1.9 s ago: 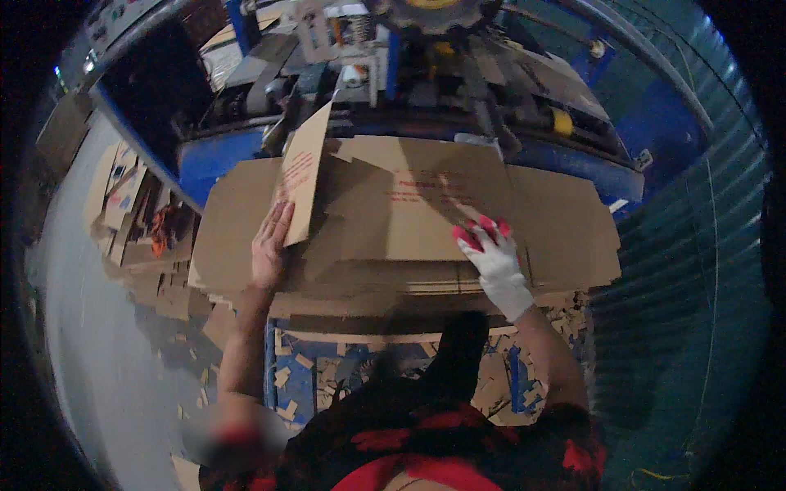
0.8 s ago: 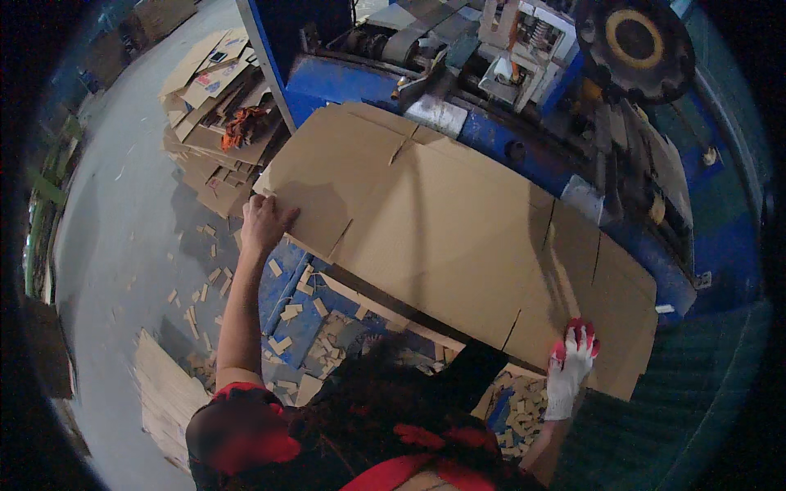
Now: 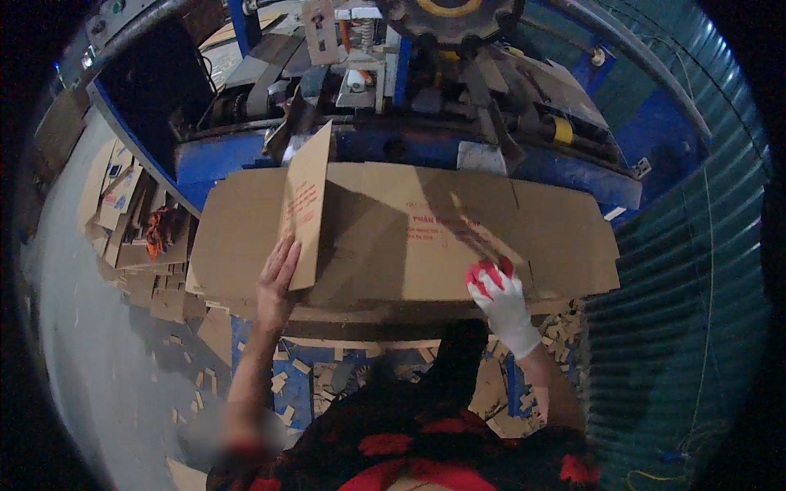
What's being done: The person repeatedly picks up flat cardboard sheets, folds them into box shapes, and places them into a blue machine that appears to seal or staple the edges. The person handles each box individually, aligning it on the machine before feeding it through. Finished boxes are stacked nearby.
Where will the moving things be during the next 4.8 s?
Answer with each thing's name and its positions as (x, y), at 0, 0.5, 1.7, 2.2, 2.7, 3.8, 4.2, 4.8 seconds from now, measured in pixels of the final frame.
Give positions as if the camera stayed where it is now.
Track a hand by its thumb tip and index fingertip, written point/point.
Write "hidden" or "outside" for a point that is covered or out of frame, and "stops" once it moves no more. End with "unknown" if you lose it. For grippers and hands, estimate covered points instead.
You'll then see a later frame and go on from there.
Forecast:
cardboard box blank with red print: (399, 233) (402, 120) hidden hidden hidden hidden hidden hidden
cardboard box blank with red print: hidden (405, 241) (443, 259) (405, 199) (414, 97) hidden hidden hidden
cardboard box blank with red print: hidden hidden hidden (413, 279) (413, 279) (411, 257) (406, 211) (416, 94)
left hand: (295, 276)/(297, 242) (322, 141)/(312, 113) (233, 292)/(217, 269) (291, 238)/(294, 208) (319, 142)/(315, 113) (237, 286)/(225, 269) (299, 256)/(297, 222) (325, 132)/(314, 108)
right hand: (489, 300)/(468, 282) (469, 156)/(460, 142) (564, 328)/(584, 312) (476, 261)/(457, 244) (458, 136)/(454, 118) (540, 330)/(554, 314) (477, 277)/(461, 259) (453, 128)/(451, 110)

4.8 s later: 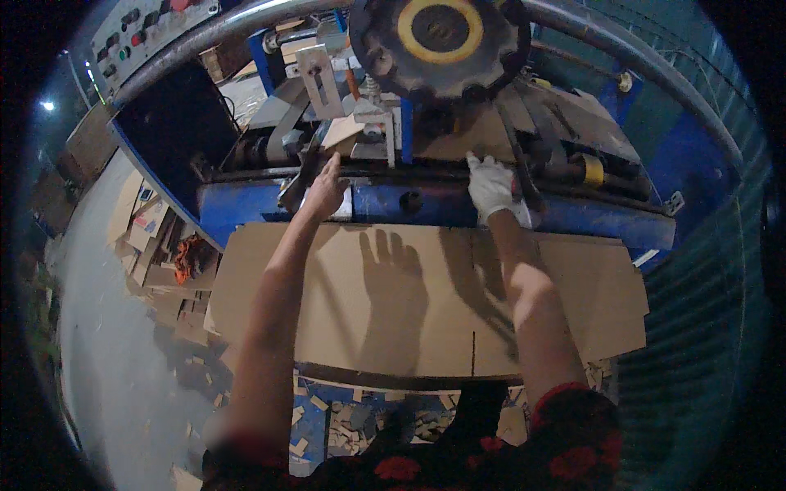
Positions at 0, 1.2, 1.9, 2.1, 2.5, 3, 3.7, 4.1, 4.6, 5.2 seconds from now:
cardboard box blank with red print: (424, 301) (413, 302) (420, 294) (418, 317) (415, 297) (416, 190) hidden hidden hidden hidden
thick bundle of flat cardboard sheets: hidden hidden hidden hidden hidden hidden (360, 401) (402, 390) (405, 388) (412, 414)
left hand: (342, 184)/(331, 158) (220, 312)/(203, 300) (210, 326)/(219, 309) (267, 363)/(255, 335) (296, 337)/(298, 307) (322, 211)/(325, 190) (252, 398)/(246, 387) (358, 394)/(358, 379) (360, 392)/(361, 379) (358, 398)/(359, 387)
right hand: (475, 177)/(472, 158) (590, 348)/(602, 339) (598, 350)/(625, 338) (543, 385)/(577, 358) (505, 369)/(485, 351) (490, 230)/(479, 217) (462, 434)/(448, 413) (446, 414)/(438, 393) (447, 412)/(455, 383) (463, 409)/(458, 392)

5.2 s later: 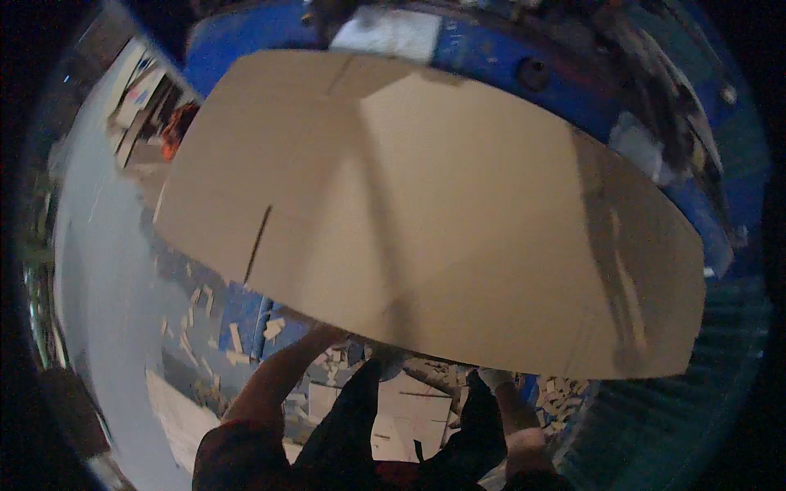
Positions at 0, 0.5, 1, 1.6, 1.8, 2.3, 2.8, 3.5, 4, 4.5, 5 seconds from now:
thick bundle of flat cardboard sheets: (418, 358) (416, 430) (471, 242) (459, 191) (459, 191) (447, 182) hidden hidden hidden hidden hidden
bundle of flat cardboard sheets: hidden hidden hidden hidden hidden hidden (452, 211) (428, 312) (418, 312) (403, 347) (402, 383)
left hand: (356, 324)/(360, 310) (259, 412)/(270, 372) (216, 58)/outside (175, 165)/(166, 144) (178, 173)/(164, 155) (178, 278)/(174, 264) (407, 385)/(439, 358) (416, 457)/(441, 439) (400, 406)/(419, 396) (416, 383)/(433, 372) (331, 381)/(364, 370)
right hand: (478, 366)/(478, 343) (516, 459)/(513, 416) (699, 241)/(691, 160) (683, 302)/(710, 297) (668, 311)/(695, 315) (613, 151)/(641, 110) (554, 132)/(569, 129) (565, 272)/(596, 207) (569, 390)/(607, 305) (521, 451)/(531, 421) (461, 438)/(448, 414)

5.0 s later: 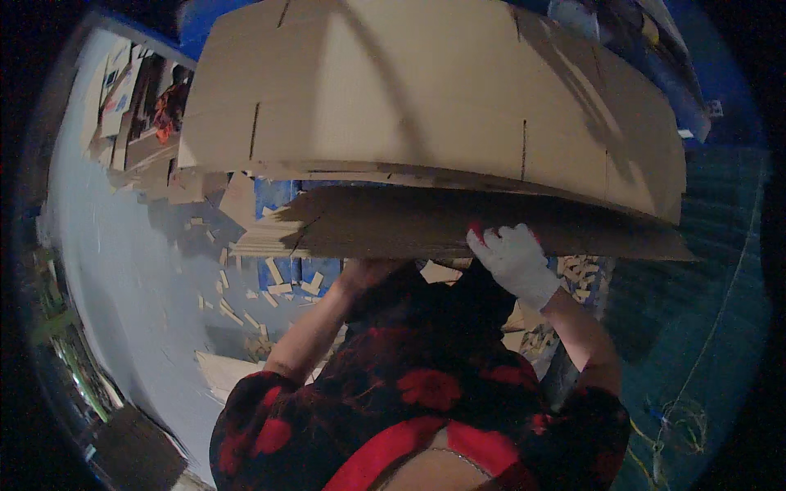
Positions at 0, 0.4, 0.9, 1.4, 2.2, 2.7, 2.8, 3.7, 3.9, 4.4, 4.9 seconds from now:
bundle of flat cardboard sheets: (430, 227) (414, 235) (417, 194) (440, 194) stops
cardboard box blank with red print: (424, 92) (424, 92) (424, 92) (465, 87) (477, 82) (478, 23) (488, 15) hidden hidden hidden hidden
cardboard box blank with red print: hidden hidden hidden hidden hidden (475, 116) (475, 116) (518, 97) (519, 113) (511, 103) (488, 16)
left hand: (373, 232)/(396, 222) (380, 253)/(399, 235) (318, 196)/(323, 189) (221, 126)/(184, 134) (194, 146)/(183, 126) (349, 63)/(355, 16) (357, 43)/(365, 0) (215, 126)/(191, 117) (213, 141)/(185, 141) (168, 154)/(128, 140) (335, 55)/(347, 6)
right hand: (489, 256)/(473, 234) (471, 247)/(460, 230) (482, 211)/(481, 198) (648, 190)/(657, 201) (653, 206)/(672, 197) (568, 110)/(553, 84) (568, 93)/(554, 70) (612, 179)/(639, 163) (629, 229)/(661, 237) (604, 232)/(628, 212) (568, 103)/(548, 69)

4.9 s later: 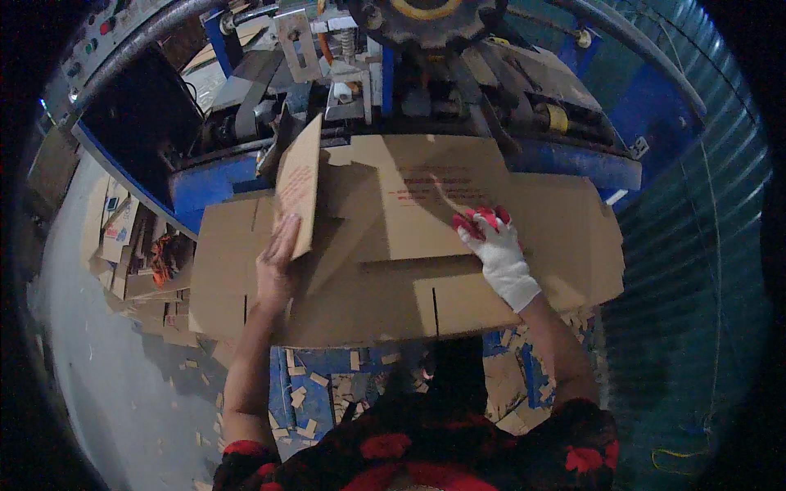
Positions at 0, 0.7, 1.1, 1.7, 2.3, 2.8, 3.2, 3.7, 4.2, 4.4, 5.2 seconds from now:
cardboard box blank with red print: (399, 288) (399, 288) (386, 263) (363, 272) (394, 264) (398, 148) hidden hidden hidden hidden hidden
cardboard box blank with red print: hidden hidden hidden hidden hidden (397, 262) (397, 262) (382, 262) (398, 256) (410, 250) (392, 152)
left hand: (293, 255)/(294, 218) (279, 208)/(271, 186) (219, 322)/(188, 310) (186, 297)/(173, 292) (287, 317)/(271, 284) (297, 186)/(299, 155) (298, 198)/(292, 174) (223, 316)/(195, 309) (174, 301)/(160, 292) (204, 301)/(195, 286) (299, 187)/(305, 158)
right hand: (484, 246)/(458, 225) (505, 175)/(506, 152) (561, 318)/(570, 296) (589, 296)/(599, 284) (492, 326)/(470, 303) (461, 186)/(442, 169) (487, 160)/(485, 140) (562, 315)/(580, 292) (597, 302)/(627, 297) (578, 304)/(609, 282) (467, 187)/(446, 173)

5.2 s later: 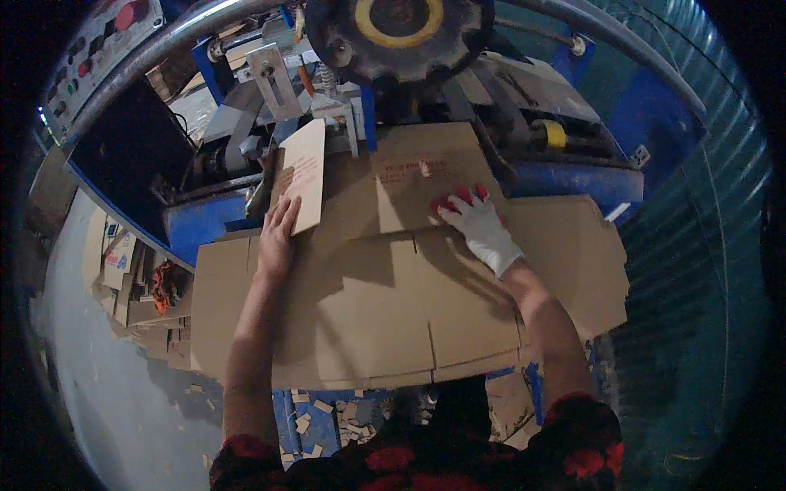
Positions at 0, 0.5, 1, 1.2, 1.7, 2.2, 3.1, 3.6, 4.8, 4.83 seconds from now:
cardboard box blank with red print: (399, 297) (399, 297) (396, 299) (396, 301) (396, 289) (391, 204) (389, 191) (387, 135) hidden hidden
left hand: (291, 227)/(294, 198) (250, 278)/(240, 261) (218, 360)/(185, 346) (207, 359)/(172, 342) (269, 356)/(251, 326) (301, 265)/(293, 231) (295, 234)/(298, 204) (292, 218)/(290, 192) (261, 372)/(251, 345) (267, 374)/(258, 346)
right hand: (464, 220)/(441, 206) (524, 227)/(525, 198) (582, 336)/(607, 323) (582, 338)/(599, 326) (496, 362)/(467, 342) (480, 249)/(453, 235) (472, 229)/(448, 209) (483, 191)/(475, 169) (490, 385)/(484, 361) (487, 381)/(473, 361)

